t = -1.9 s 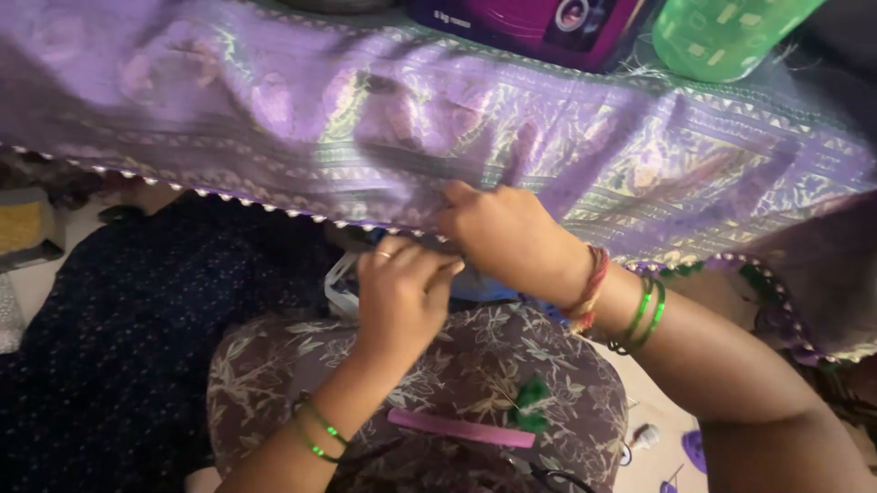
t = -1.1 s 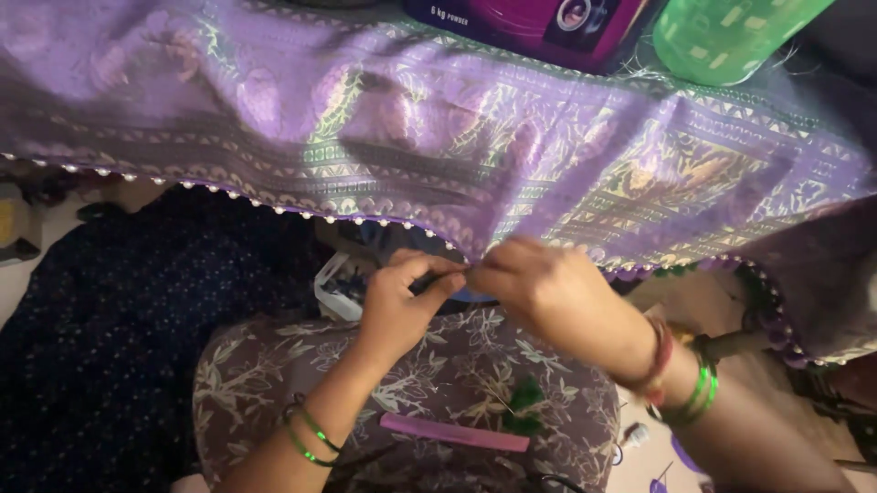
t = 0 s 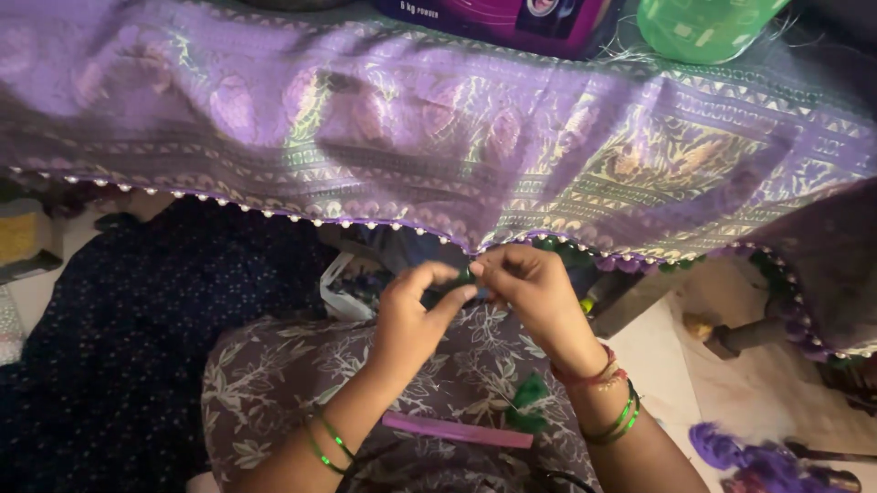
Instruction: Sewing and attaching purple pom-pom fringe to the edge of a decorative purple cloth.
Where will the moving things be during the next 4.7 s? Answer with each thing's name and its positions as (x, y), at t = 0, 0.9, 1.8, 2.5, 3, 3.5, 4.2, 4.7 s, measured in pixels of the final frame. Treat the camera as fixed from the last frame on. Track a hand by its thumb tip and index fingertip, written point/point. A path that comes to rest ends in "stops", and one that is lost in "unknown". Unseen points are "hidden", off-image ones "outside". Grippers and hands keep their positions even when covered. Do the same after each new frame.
purple patterned cloth with beaded edge: (445, 148) (437, 144) (430, 144) (432, 142) (432, 140) (427, 143) (427, 149) (431, 154)
left hand: (468, 290)/(454, 278) (444, 247)/(445, 271) (440, 249)/(442, 273) (439, 259)/(433, 258) (449, 253)/(459, 263) (442, 260)/(435, 255) (452, 285)/(451, 279) (463, 296)/(463, 289)
right hand: (479, 270)/(474, 271) (474, 268)/(473, 269) (469, 267)/(468, 269) (468, 267)/(468, 267) (468, 265)/(466, 264) (466, 268)/(468, 266) (490, 278)/(488, 267) (485, 312)/(475, 295)

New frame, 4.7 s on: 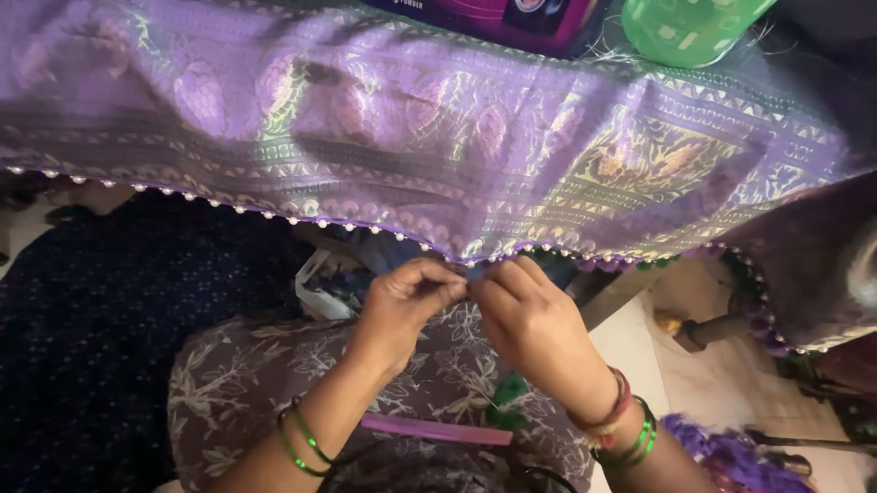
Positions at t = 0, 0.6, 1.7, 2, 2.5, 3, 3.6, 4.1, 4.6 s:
green thread tassel: hidden hidden (451, 282) (453, 282) (456, 283) hidden hidden hidden (459, 300)
left hand: (459, 292)/(458, 285) (451, 280)/(446, 281) (466, 307)/(461, 291) (435, 284)/(468, 259) (450, 281)/(441, 279) (443, 270)/(439, 273) (455, 279)/(449, 276) (444, 276)/(437, 271) (469, 283)/(462, 271)
right hand: (482, 308)/(473, 291) (470, 291)/(445, 269) (470, 290)/(473, 284) (468, 292)/(469, 284) (488, 284)/(476, 273) (487, 278)/(478, 267) (472, 268)/(465, 247) (463, 282)/(452, 255) (480, 301)/(479, 270)

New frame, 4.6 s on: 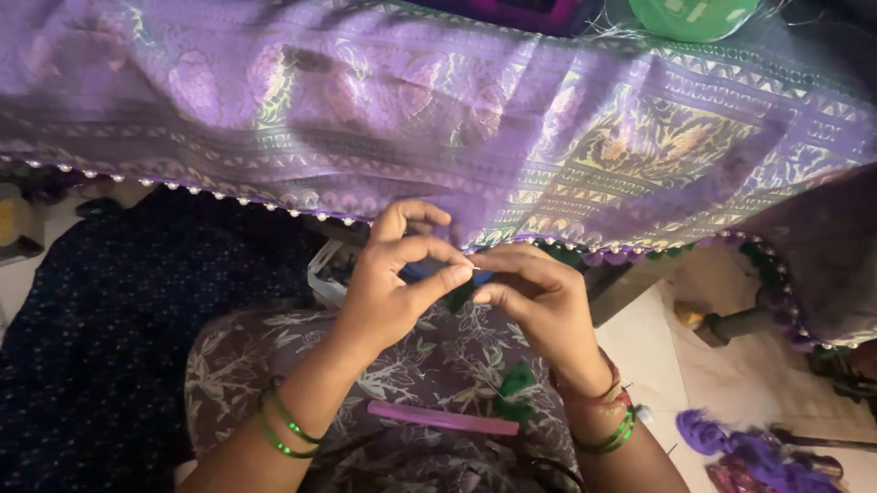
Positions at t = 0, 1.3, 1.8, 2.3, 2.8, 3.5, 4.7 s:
purple patterned cloth with beaded edge: (422, 134) (419, 192) (421, 164) (401, 120) (405, 115) (401, 114) (410, 145)
black-handled scissors: hidden (518, 460) (562, 490) (527, 368) (538, 366) (538, 301) hidden
green thread tassel: (456, 293) (436, 273) (444, 262) (431, 250) (426, 251) (439, 239) (454, 241)
left hand: (465, 275)/(458, 263) (434, 277)/(432, 274) (438, 259)/(431, 257) (425, 245)/(416, 251) (435, 227)/(436, 206) (446, 247)/(456, 250) (432, 294)/(443, 297)
right hand: (479, 294)/(477, 263) (519, 399)/(516, 394) outside (541, 430)/(542, 411) (546, 425)/(560, 413) (543, 354)/(576, 322) (476, 401)/(471, 375)

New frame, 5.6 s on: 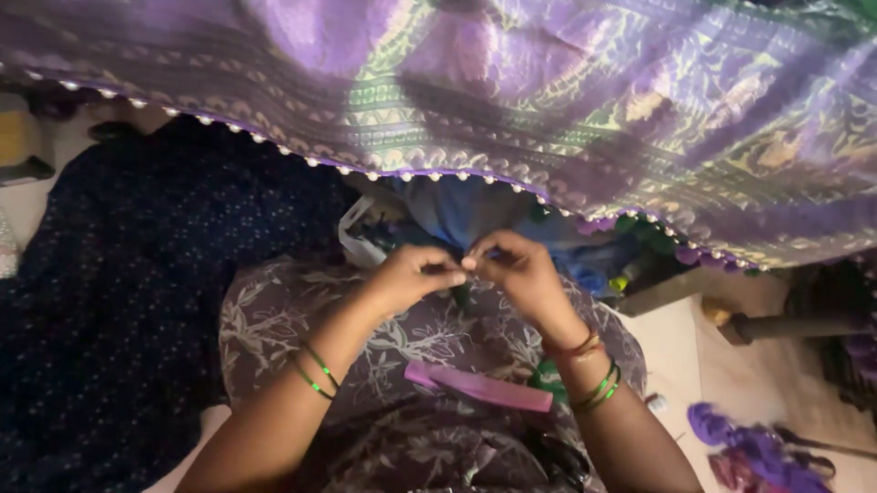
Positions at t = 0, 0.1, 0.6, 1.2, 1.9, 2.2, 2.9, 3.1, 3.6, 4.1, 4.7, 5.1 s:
purple patterned cloth with beaded edge: (500, 82) (500, 82) (500, 82) (521, 84) (515, 86) (520, 91) (518, 93) (525, 81) (520, 89) (513, 100) (491, 106) (483, 111)
needle with green thread: (463, 289) (468, 287) (514, 317) (516, 274) (517, 245) (515, 246) (527, 239) (539, 238) (527, 230) (508, 282) (464, 286) (465, 318)
left hand: (461, 281)/(460, 276) (466, 278)/(469, 274) (488, 313)/(495, 309) (507, 223)/(507, 218) (502, 234)/(497, 223) (502, 233)/(499, 218) (516, 234)/(498, 221) (512, 222)/(489, 219) (510, 222)/(522, 219) (502, 249)/(502, 247) (487, 245)/(485, 246) (491, 250)/(503, 258)
right hand: (470, 263)/(472, 260) (480, 258)/(483, 255) (507, 298)/(503, 290) (518, 251)/(519, 247) (545, 243)/(540, 228) (541, 241)/(540, 227) (553, 242)/(553, 225) (571, 219)/(577, 208) (594, 211)/(608, 204) (558, 293)/(585, 253) (510, 307)/(496, 278) (517, 329)/(504, 296)

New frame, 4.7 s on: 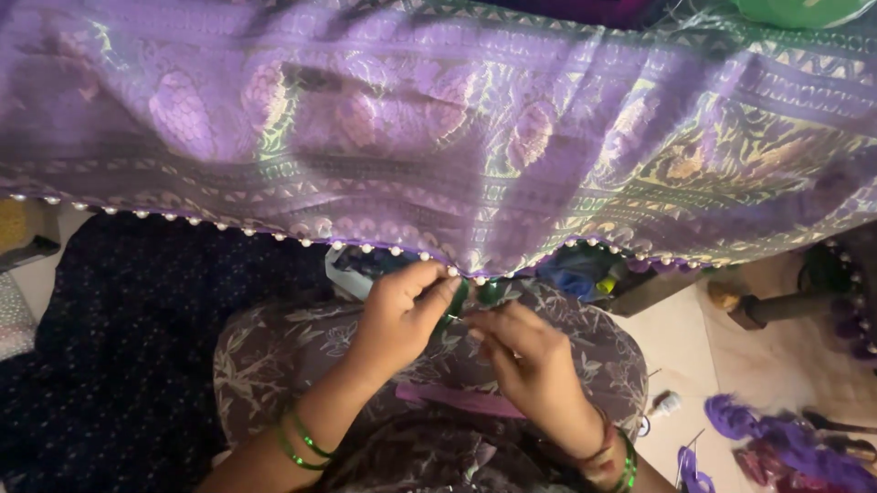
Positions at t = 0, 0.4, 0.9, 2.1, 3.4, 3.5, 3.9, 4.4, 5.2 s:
purple patterned cloth with beaded edge: (445, 137) (438, 143) (473, 157) (456, 155) (470, 142) stops
pink comb: (460, 400) (460, 400) (460, 400) (460, 400) (558, 367) (521, 415) (521, 409) (522, 400) (522, 400)
needle with green thread: (451, 315) (453, 351) (541, 383) (541, 383) (541, 383) (541, 383) (537, 383) (532, 383) (407, 311)
left hand: (456, 284)/(456, 284) (460, 289)/(474, 296) (439, 268)/(448, 270) (430, 263)/(436, 268) (416, 384)/(422, 378) (411, 382)/(415, 380) (488, 397)/(489, 383) (500, 360)/(509, 357) (388, 324)/(386, 316)
right hand: (490, 343)/(471, 316) (494, 372)/(473, 342) (610, 358)/(600, 333) (521, 370)/(505, 375) (613, 397)/(608, 384) (583, 411)/(576, 399) (520, 415)/(509, 384) (692, 411)/(690, 401) (578, 317)/(602, 300)

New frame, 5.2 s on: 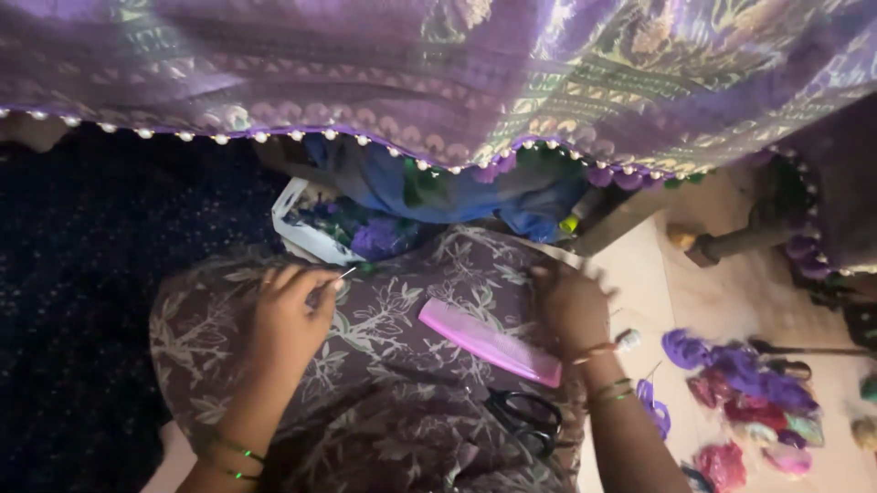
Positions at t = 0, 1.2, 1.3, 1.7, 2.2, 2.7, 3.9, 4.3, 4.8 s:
purple patterned cloth with beaded edge: (418, 68) (418, 68) (418, 68) (418, 68) (418, 68) (383, 22) (417, 20) (412, 28) (400, 31)
green thread tassel: (424, 176) (424, 176) (424, 176) (424, 176) (424, 176) (424, 176) hidden (444, 206) (411, 166)
needle with green thread: (356, 270) (448, 288) (448, 290) (455, 307) (465, 322) (476, 312) (464, 291) (430, 237) hidden
left hand: (336, 284)/(333, 277) (412, 263)/(422, 262) (434, 276)/(441, 273) (452, 305)/(447, 294) (432, 316)/(429, 315) (404, 159)/(404, 135) (438, 169)/(433, 173) (424, 197)/(436, 204) (428, 213)/(422, 203)
right hand: (536, 272)/(560, 254) (459, 282)/(455, 270) (469, 278)/(469, 268) (485, 273)/(480, 270) (477, 293)/(471, 294) (484, 286)/(479, 285) (477, 269)/(475, 267) (457, 201)/(451, 200) (417, 216)/(429, 186)

